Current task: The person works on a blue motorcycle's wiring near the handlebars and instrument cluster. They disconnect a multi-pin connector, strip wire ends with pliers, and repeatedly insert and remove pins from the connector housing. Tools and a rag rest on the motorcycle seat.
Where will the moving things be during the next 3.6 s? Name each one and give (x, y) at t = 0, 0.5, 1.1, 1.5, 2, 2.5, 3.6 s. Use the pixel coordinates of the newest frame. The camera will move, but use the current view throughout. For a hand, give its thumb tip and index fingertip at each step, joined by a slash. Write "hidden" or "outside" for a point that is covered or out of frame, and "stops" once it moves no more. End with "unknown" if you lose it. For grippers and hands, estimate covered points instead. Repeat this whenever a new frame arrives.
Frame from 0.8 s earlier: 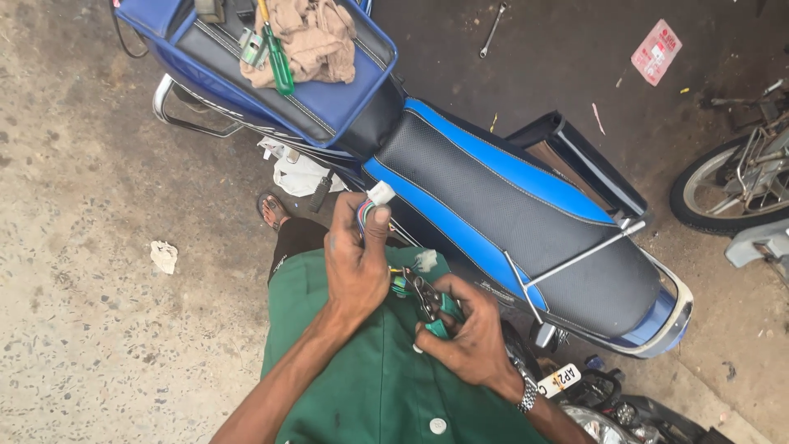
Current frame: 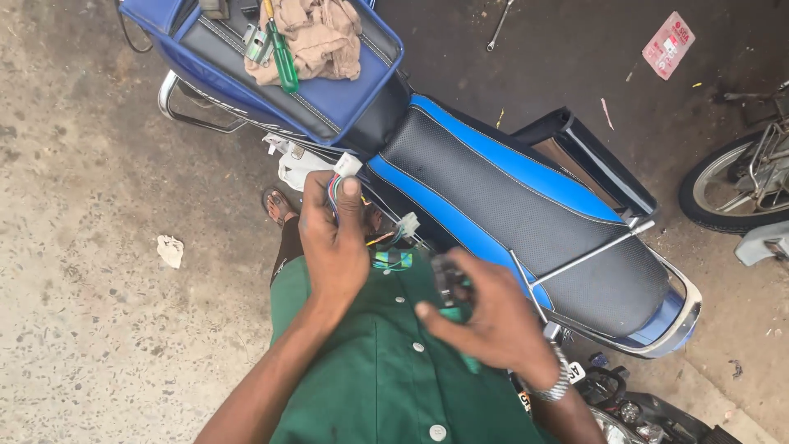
wiring harness with white connectors: (367, 212) (375, 220) (366, 212) (372, 211) (378, 218) (379, 218) (350, 222)
green-handled wire stripping pliers: (454, 300) (431, 310) (433, 316) (417, 309) (417, 305) (416, 303) (476, 186)
left hand: (351, 184)/(354, 192) (371, 189)/(370, 193) (364, 186)/(354, 184) (366, 190)/(357, 189) (371, 194)/(362, 188) (379, 198)/(367, 195) (350, 218)/(353, 210)
right hand: (428, 313)/(441, 280) (402, 323)/(417, 275) (404, 327)/(415, 296) (388, 318)/(407, 288) (392, 314)/(410, 298) (397, 315)/(407, 299) (425, 183)/(420, 184)

